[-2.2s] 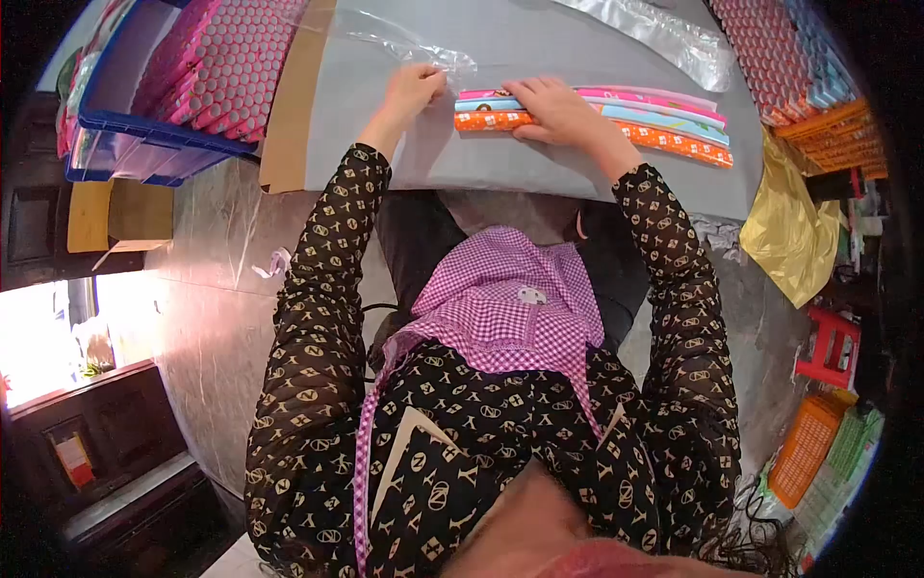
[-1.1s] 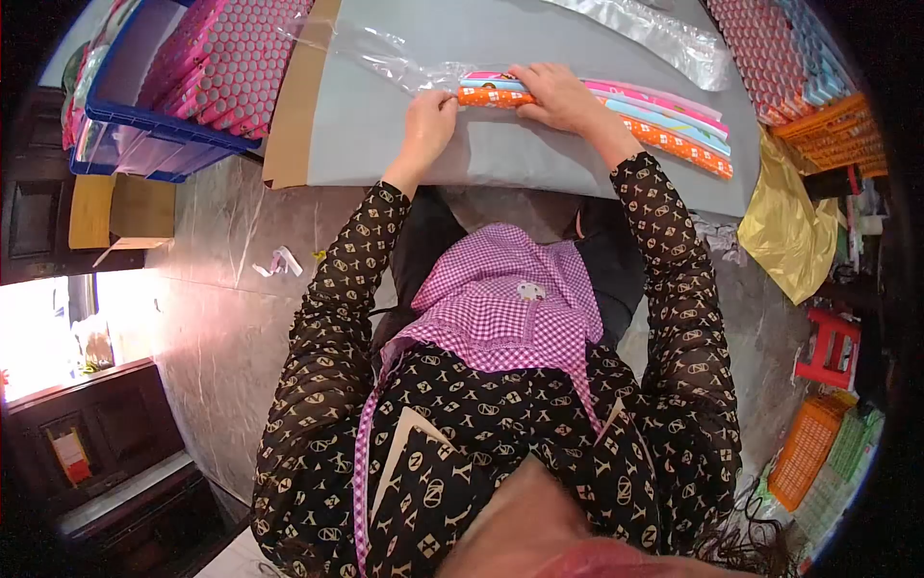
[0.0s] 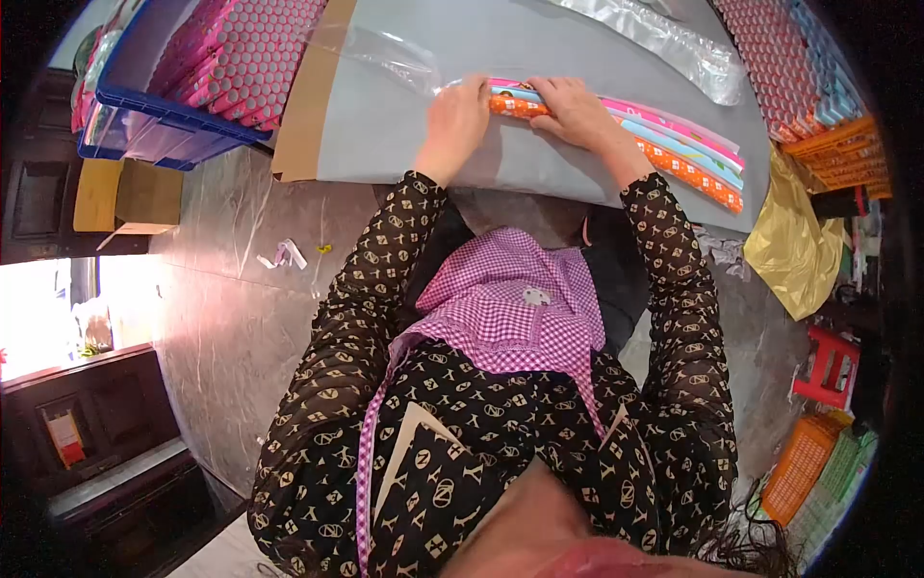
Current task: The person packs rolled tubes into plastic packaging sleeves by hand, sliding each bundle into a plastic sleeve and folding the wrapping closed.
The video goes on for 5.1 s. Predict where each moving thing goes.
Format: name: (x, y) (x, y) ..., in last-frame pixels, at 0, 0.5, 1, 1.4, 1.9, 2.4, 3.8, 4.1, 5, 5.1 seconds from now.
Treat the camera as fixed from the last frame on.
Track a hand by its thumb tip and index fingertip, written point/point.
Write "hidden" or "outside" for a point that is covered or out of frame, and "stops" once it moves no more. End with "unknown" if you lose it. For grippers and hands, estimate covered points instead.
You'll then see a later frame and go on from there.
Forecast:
bundle of colorful patterned paper rolls: (614, 123) (619, 124) (621, 123) (619, 122) (619, 121) (618, 120) (627, 137) (619, 134) stops
clear plastic sleeve: (383, 53) (383, 55) (392, 54) (403, 55) (414, 59) (414, 54) (442, 71) (451, 76) (451, 81) (452, 83)
left hand: (483, 87)/(480, 86) (471, 108)/(474, 75) (493, 110)/(484, 74) (503, 109)/(500, 81) (474, 105)/(490, 55) (506, 122)/(507, 78) (537, 115)/(538, 69) (389, 61)/(374, 66) (434, 89)/(405, 69) (499, 115)/(489, 58)
right hand: (536, 119)/(532, 83) (530, 118)/(527, 80) (530, 116)/(525, 81) (523, 115)/(521, 80) (528, 117)/(526, 80) (529, 115)/(532, 81) (632, 163)/(640, 121) stops

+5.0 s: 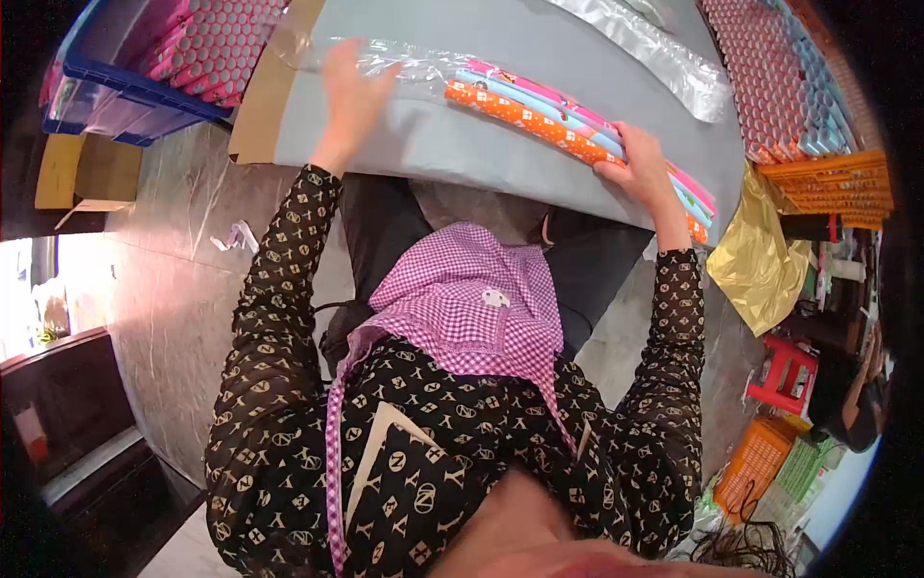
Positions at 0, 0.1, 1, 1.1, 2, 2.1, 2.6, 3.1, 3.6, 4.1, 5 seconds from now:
bundle of colorful patterned paper rolls: (589, 133) (590, 135) (591, 130) (587, 129) (585, 123) (582, 126) (574, 134) (572, 130) (553, 118) (521, 104) (480, 93)
clear plastic sleeve: (419, 66) (419, 69) (433, 72) (438, 76) (472, 83) (480, 84) (488, 95) (487, 89) (468, 84) (455, 79) (430, 71)
left hand: (399, 74)/(372, 50) (465, 105)/(463, 45) (515, 135)/(522, 84) (524, 136)/(526, 88) (569, 155)/(581, 91) (564, 156)/(576, 91) (557, 171)/(574, 101) (534, 149)/(544, 92) (558, 156)/(565, 106) (564, 167)/(567, 110) (561, 185)/(576, 118)
right hand: (603, 164)/(615, 125) (603, 164)/(615, 125) (599, 159)/(609, 121) (596, 157)/(607, 119) (586, 148)/(598, 107) (602, 162)/(617, 108) (653, 217)/(673, 164) (652, 213)/(672, 166) (641, 199)/(660, 157) (612, 182)/(629, 140) (580, 174)/(603, 128)

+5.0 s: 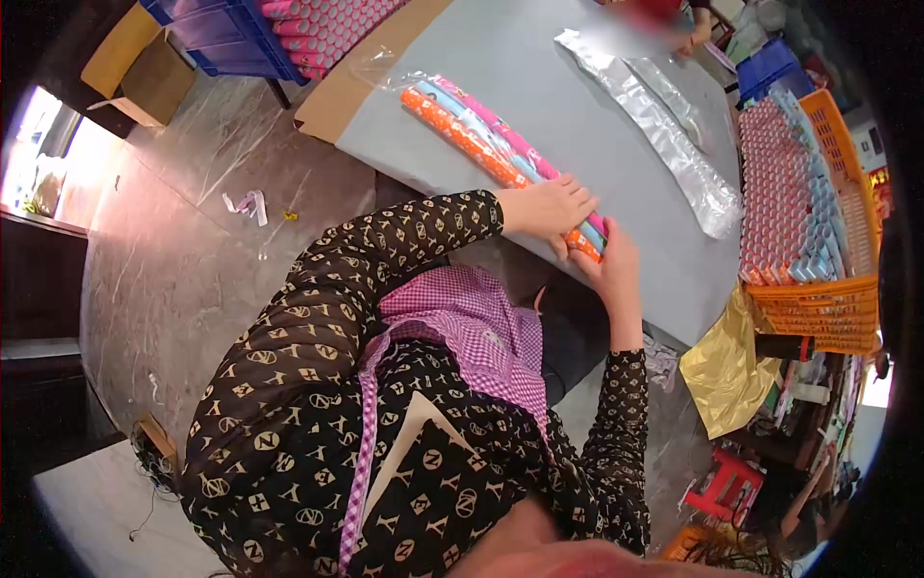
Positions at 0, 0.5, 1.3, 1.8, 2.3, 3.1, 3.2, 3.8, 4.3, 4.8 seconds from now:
bundle of colorful patterned paper rolls: (513, 156) (566, 186) (561, 190) (566, 198) (563, 198) (560, 199) (557, 194) (537, 181) (526, 172) (536, 176)
clear plastic sleeve: (476, 123) (531, 150) (523, 156) (532, 169) (534, 174) (538, 179) (539, 177) (524, 169) (521, 167) (530, 171)
left hand: (556, 257)/(587, 203) (431, 70)/(406, 63) (385, 53)/(382, 57) (478, 76)/(476, 51) (580, 259)/(610, 217) (589, 270)/(608, 227) (590, 270)/(609, 229) (587, 265)/(603, 225) (589, 267)/(602, 225) (551, 238)/(587, 194)
right hand: (575, 252)/(607, 218) (617, 287)/(644, 254) (620, 288)/(645, 253) (621, 287)/(645, 255) (619, 295)/(648, 253) (633, 296)/(657, 273) (631, 291)/(655, 269) (615, 271)/(640, 250) (603, 257)/(629, 236) (600, 267)/(628, 237)

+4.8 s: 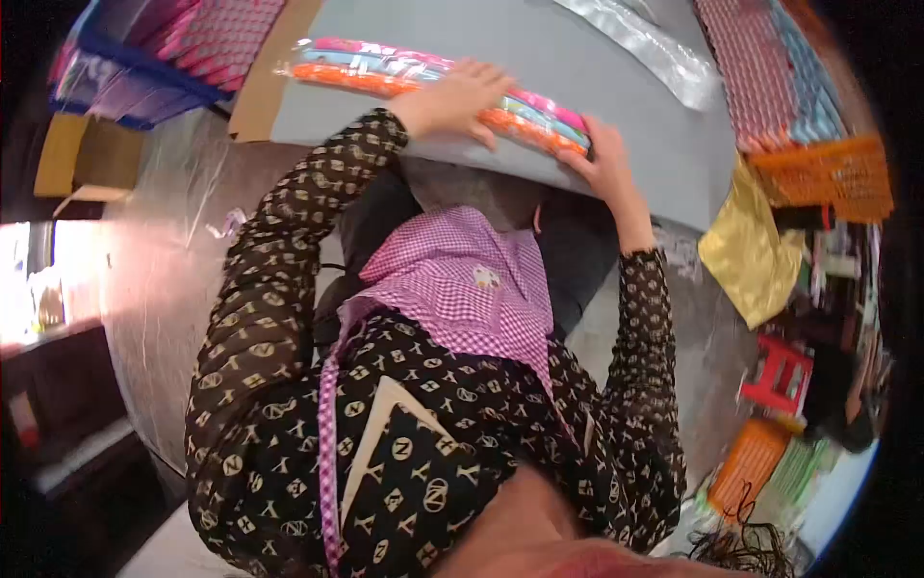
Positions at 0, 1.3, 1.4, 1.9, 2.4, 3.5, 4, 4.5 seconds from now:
bundle of colorful patterned paper rolls: (450, 82) (431, 87) (431, 89) (435, 93) (446, 98) (442, 95) (444, 98) (449, 99)
clear plastic sleeve: (440, 79) (425, 85) (426, 87) (431, 92) (443, 97) (440, 94) (442, 97) (449, 99)
right hand: (561, 155)/(582, 113) (545, 125)/(553, 110) (549, 127)/(556, 113) (566, 134)/(575, 126) (591, 152)/(604, 141) (590, 131)/(597, 120) (598, 133)/(601, 125) (595, 157)/(601, 156)

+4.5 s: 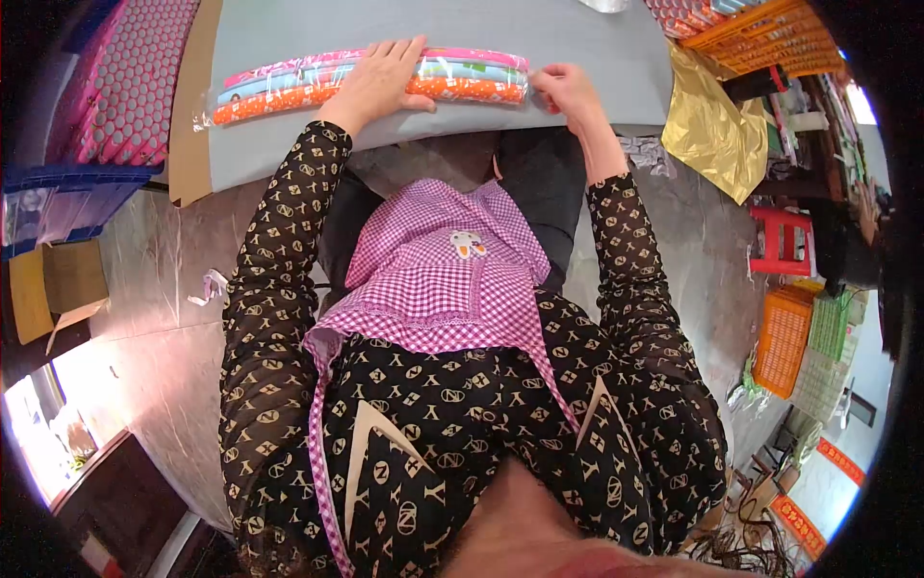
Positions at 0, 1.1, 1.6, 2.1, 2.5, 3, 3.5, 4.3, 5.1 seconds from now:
bundle of colorful patterned paper rolls: (367, 75) (365, 76) (364, 76) (367, 78) (362, 77) (356, 74) (372, 77) (358, 76) (343, 75)
right hand: (530, 80)/(535, 77) (531, 81)/(533, 87) (540, 77)/(536, 78) (548, 78)/(545, 79) (537, 69)/(544, 80) (550, 72)/(554, 81) (585, 71)/(583, 76) (533, 91)/(534, 82) (527, 73)/(532, 78)

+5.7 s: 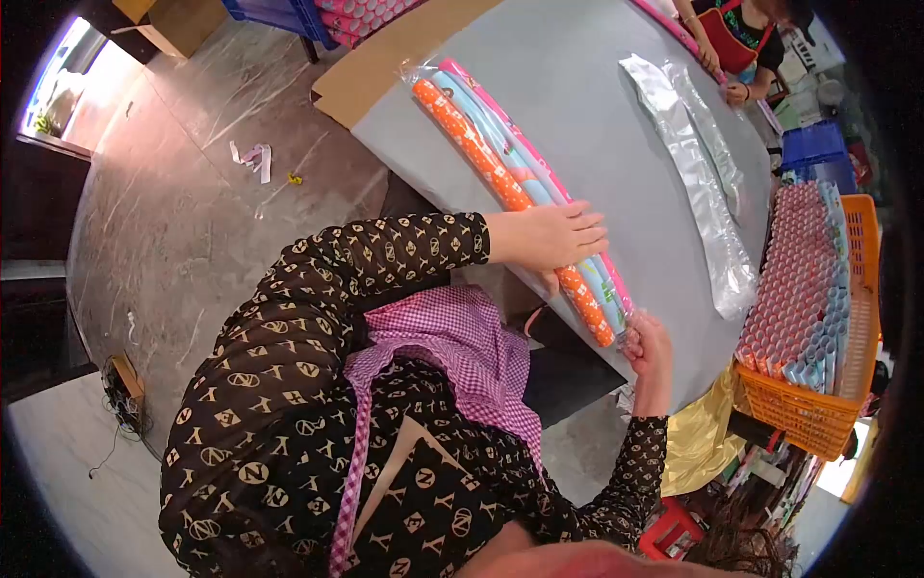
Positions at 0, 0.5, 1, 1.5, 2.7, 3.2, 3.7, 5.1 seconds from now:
right hand: (633, 314)/(633, 321) (629, 324)/(619, 309) (623, 321)/(612, 300) (628, 321)/(619, 306) (615, 327)/(616, 334) (614, 313)/(619, 323) (614, 308)/(622, 320) (626, 297)/(631, 308)

